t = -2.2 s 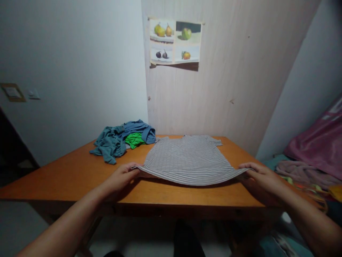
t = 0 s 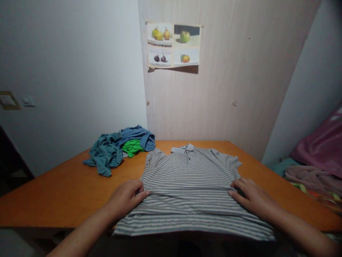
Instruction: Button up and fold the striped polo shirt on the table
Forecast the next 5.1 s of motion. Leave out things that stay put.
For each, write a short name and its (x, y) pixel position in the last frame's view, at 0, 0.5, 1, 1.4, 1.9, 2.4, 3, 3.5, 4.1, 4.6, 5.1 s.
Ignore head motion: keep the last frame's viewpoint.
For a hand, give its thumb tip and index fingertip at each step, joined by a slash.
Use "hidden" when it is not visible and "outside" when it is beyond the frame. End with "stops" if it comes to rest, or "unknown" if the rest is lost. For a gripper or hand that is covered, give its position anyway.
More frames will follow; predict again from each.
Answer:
gray striped polo shirt: (191, 187) (190, 195) (191, 189) (189, 188) (185, 190) (185, 187) (192, 182) (190, 183) (192, 178) (196, 175) (190, 181)
left hand: (150, 192)/(140, 196) (147, 187)/(137, 193) (151, 161)/(155, 157) (139, 155)/(139, 155) (153, 153)/(151, 153) (171, 144)/(168, 143) (180, 144)/(178, 145) unknown
right hand: (230, 192)/(233, 191) (234, 186)/(243, 193) unknown

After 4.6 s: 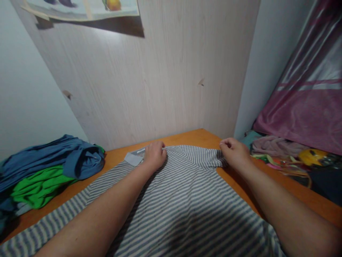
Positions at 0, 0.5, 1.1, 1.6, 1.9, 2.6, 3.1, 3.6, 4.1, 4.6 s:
gray striped polo shirt: (163, 213) (158, 220) (158, 220) (154, 218) (147, 229) (155, 219) (157, 213) (156, 213) (161, 204) (161, 204)
left hand: (164, 150)/(164, 148) (167, 162)/(165, 160) (124, 162)/(125, 159) (74, 199)/(70, 203) (70, 202)/(65, 206) (105, 192)/(99, 197) (87, 177)/(84, 176) (113, 167)/(111, 169) (151, 159)/(142, 154) (136, 163)/(133, 157)
right hand: (221, 145)/(220, 145) (198, 170)/(198, 160) stops

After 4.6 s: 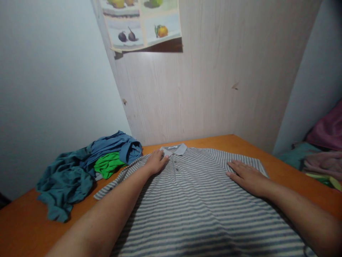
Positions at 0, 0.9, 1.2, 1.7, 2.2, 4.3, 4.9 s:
gray striped polo shirt: (186, 200) (186, 200) (188, 199) (187, 196) (188, 206) (201, 256) (191, 218)
left hand: (167, 158)/(164, 153) outside outside outside outside unknown
right hand: (227, 173)/(227, 164) (275, 214)/(260, 199) outside outside unknown

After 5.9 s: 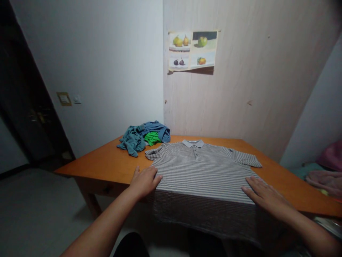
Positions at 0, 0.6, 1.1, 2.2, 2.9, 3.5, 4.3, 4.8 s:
gray striped polo shirt: (200, 181) (200, 181) (200, 181) (200, 181) (200, 181) (193, 178) (193, 180) (194, 177)
left hand: (162, 175)/(159, 173) (165, 175)/(163, 168) (171, 164)/(169, 162) (186, 147)/(184, 147) (186, 141)/(185, 142) (175, 139)/(175, 139) (174, 144)/(173, 145) (146, 148)/(147, 149)
right hand: (245, 191)/(245, 180) (243, 189)/(247, 179) (243, 172)/(243, 174) (212, 146)/(213, 147) (199, 148)/(201, 145) stops

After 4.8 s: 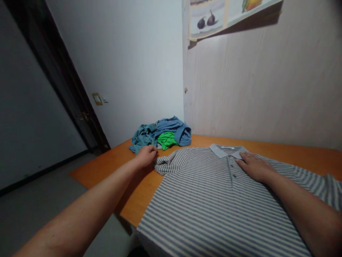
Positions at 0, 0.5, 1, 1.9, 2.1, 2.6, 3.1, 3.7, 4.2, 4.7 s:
left hand: (157, 153)/(158, 154) (161, 151)/(160, 151) (168, 144)/(166, 143) (186, 153)/(184, 156) (190, 154)/(186, 155) (188, 149)/(188, 148) unknown

